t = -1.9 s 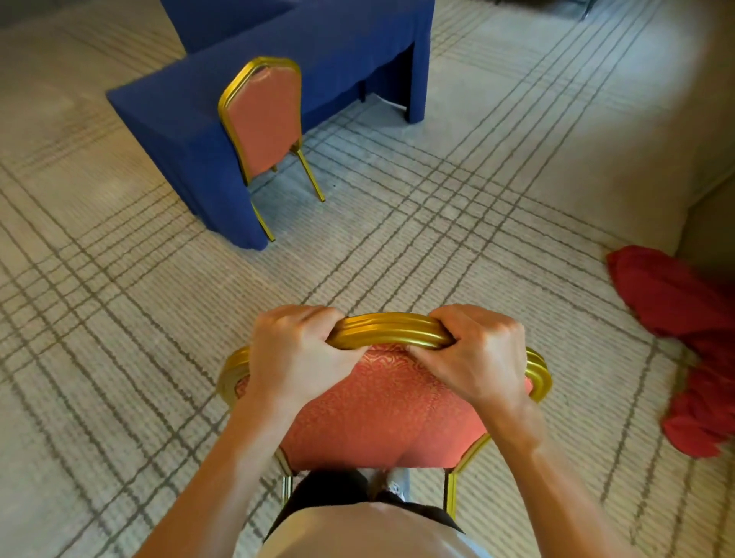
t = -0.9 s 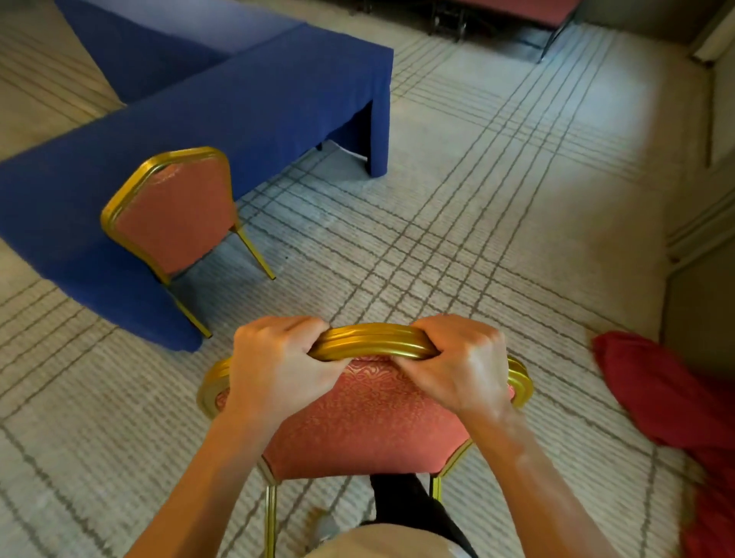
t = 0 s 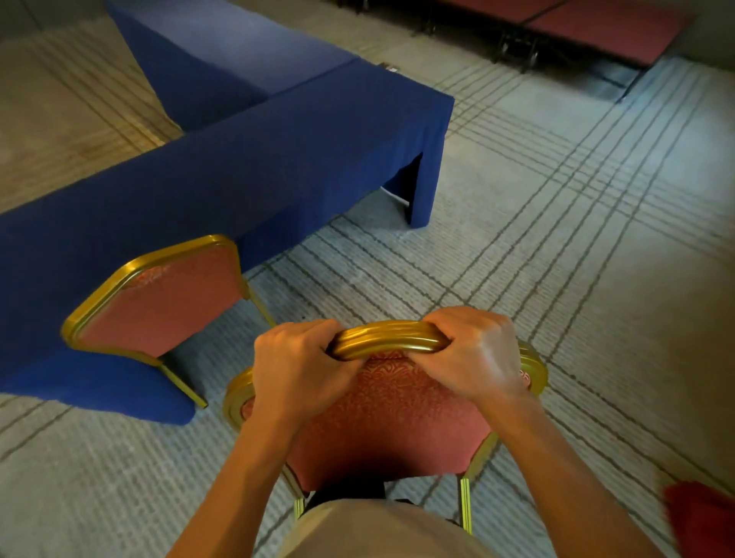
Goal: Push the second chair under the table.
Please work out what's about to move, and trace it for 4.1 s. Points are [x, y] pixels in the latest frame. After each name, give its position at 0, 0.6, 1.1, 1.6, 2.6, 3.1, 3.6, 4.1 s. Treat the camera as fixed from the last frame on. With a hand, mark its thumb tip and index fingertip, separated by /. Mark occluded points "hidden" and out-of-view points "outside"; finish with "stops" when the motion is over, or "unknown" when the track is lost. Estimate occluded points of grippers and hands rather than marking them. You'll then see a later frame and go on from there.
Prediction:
red banquet chair with gold frame: [385, 414] [376, 231] [376, 150] [317, 104] [291, 96] [299, 103] [302, 128] [306, 165]
left hand: [358, 339]/[334, 357] [352, 203]/[340, 211] [347, 151]/[338, 153] [294, 116]/[287, 119] [274, 108]/[262, 114] [281, 111]/[276, 130] [305, 131]/[291, 151] [304, 187]/[293, 185]
right hand: [407, 331]/[425, 330] [388, 193]/[409, 199] [371, 139]/[387, 139] [312, 97]/[325, 102] [284, 110]/[294, 108] [295, 107]/[306, 115] [307, 148]/[310, 145] [326, 178]/[319, 175]

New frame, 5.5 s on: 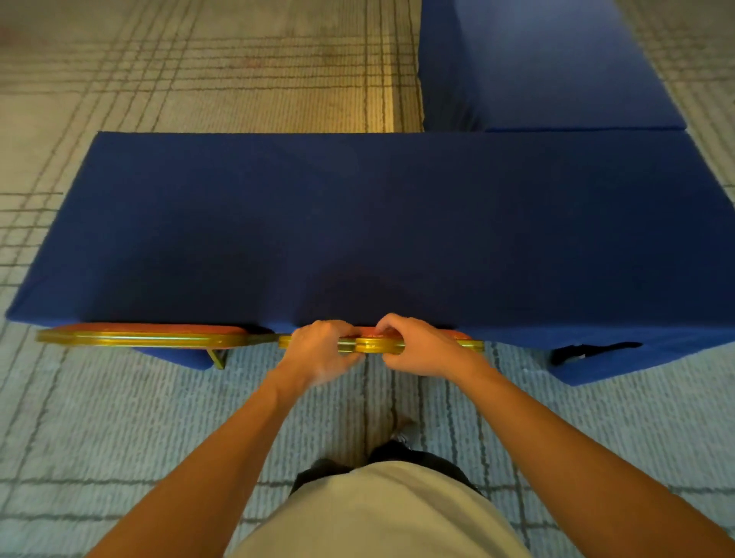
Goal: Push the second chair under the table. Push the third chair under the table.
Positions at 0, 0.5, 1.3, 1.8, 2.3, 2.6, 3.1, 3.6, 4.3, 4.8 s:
red banquet chair with gold frame: [379, 341] [332, 397] [332, 397] hidden hidden hidden hidden hidden hidden hidden
left hand: [362, 349]/[364, 330] [185, 429]/[198, 391] outside outside unknown
right hand: [387, 358]/[376, 338] [210, 419]/[190, 405] outside outside outside unknown

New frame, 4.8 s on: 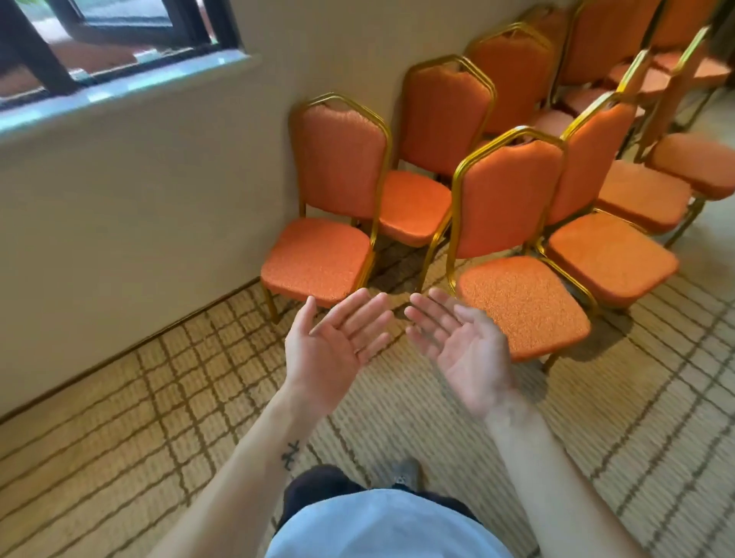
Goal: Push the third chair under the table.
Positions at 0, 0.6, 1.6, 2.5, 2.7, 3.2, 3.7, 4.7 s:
red banquet chair with gold frame: [331, 207] [331, 207] [331, 207] [331, 207] [331, 207] [308, 230] [282, 261] [250, 277]
left hand: [317, 299]/[368, 298] [347, 169]/[379, 171] [328, 88]/[346, 87] [329, 100]/[342, 100] [327, 102]/[340, 103] [279, 120]/[291, 120] [256, 138]/[250, 145] [178, 166]/[183, 175]
right hand: [455, 306]/[429, 294] [429, 168]/[412, 167] [367, 68]/[356, 73] [347, 74]/[339, 90] [344, 73]/[336, 92] [292, 80]/[289, 104] [241, 95]/[231, 120] [181, 155]/[152, 159]

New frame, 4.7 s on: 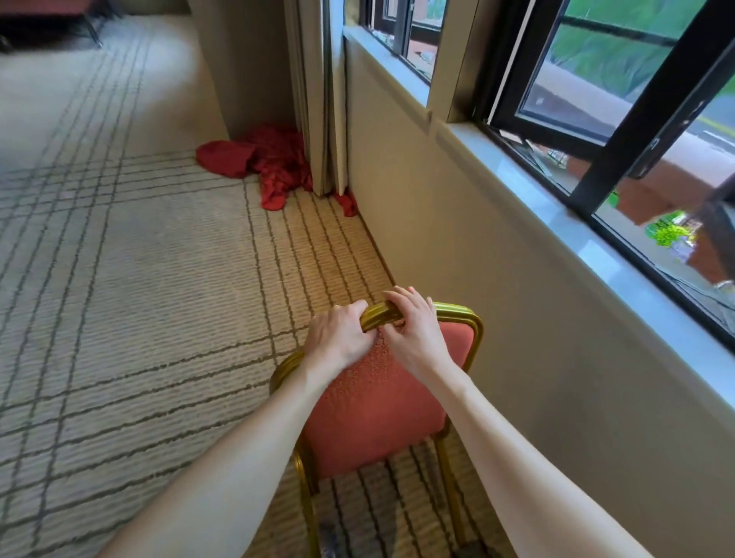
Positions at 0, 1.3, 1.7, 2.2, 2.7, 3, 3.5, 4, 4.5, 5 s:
red banquet chair with gold frame: [377, 403] [349, 364] [344, 354] [339, 346] [337, 341] [317, 315] [281, 266] [262, 242] [212, 213] [154, 181]
left hand: [376, 320]/[362, 325] [327, 261]/[310, 264] [329, 238]/[318, 242] [318, 230]/[310, 232] [309, 221]/[299, 225] [283, 209]/[272, 203] [237, 158]/[229, 162] [207, 127]/[197, 123] [135, 100]/[125, 98] [68, 71]/[59, 68]
right hand: [388, 323]/[385, 294] [354, 261]/[362, 255] [338, 240]/[347, 241] [334, 227]/[347, 226] [319, 218]/[336, 223] [295, 196]/[313, 204] [252, 150]/[267, 156] [217, 119]/[235, 119] [144, 96]/[164, 96] [76, 64]/[92, 56]

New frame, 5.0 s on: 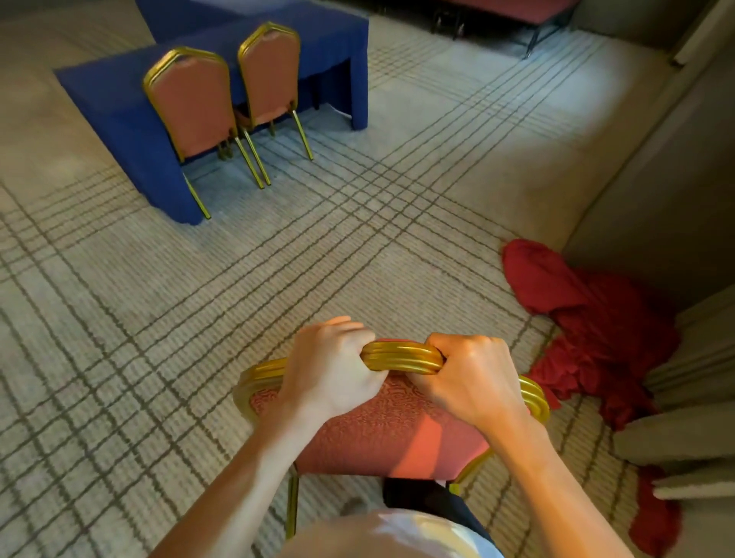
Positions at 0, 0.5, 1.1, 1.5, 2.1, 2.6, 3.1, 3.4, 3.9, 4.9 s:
red banquet chair with gold frame: [390, 428] [412, 233] [373, 133] [367, 85] [383, 40] [361, 17] outside outside outside outside
left hand: [381, 359]/[362, 366] [392, 203]/[381, 200] [362, 121]/[352, 118] [361, 75]/[352, 76] [374, 36]/[366, 34] [357, 12]/[350, 12] outside outside outside outside
right hand: [405, 359]/[445, 376] [413, 194]/[437, 205] [378, 109]/[394, 117] [373, 72]/[388, 75] [382, 34]/[396, 33] [364, 12]/[373, 16] outside outside outside outside

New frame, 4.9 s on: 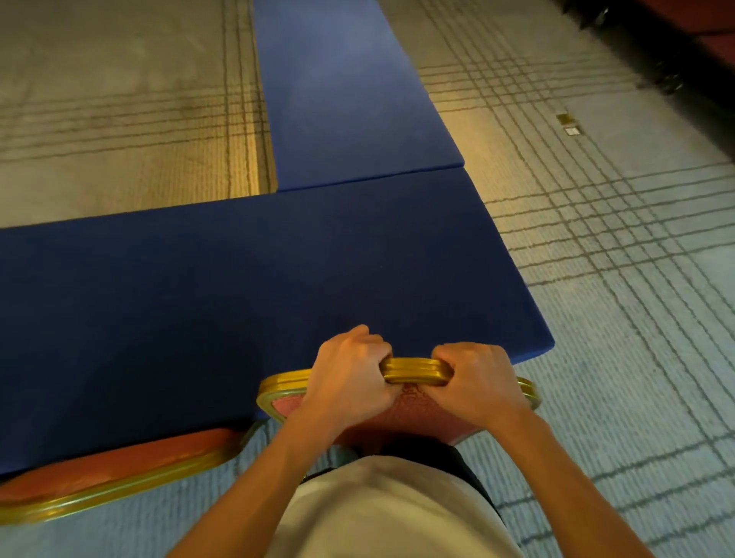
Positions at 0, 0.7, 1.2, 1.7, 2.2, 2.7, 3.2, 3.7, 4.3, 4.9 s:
red banquet chair with gold frame: [396, 412] [406, 375] [413, 381] [418, 475] [435, 533] outside outside outside [438, 552] [410, 465]
left hand: [398, 372]/[378, 379] [405, 361]/[386, 364] [414, 391]/[388, 382] [424, 491]/[403, 492] [442, 550]/[429, 546] outside outside outside outside/[414, 546] [384, 460]/[392, 454]
right hand: [419, 369]/[449, 381] [407, 369]/[435, 357] [407, 389]/[438, 372] [425, 486]/[424, 451] [454, 554]/[438, 515] outside outside outside [467, 544]/[454, 537] [437, 445]/[426, 445]

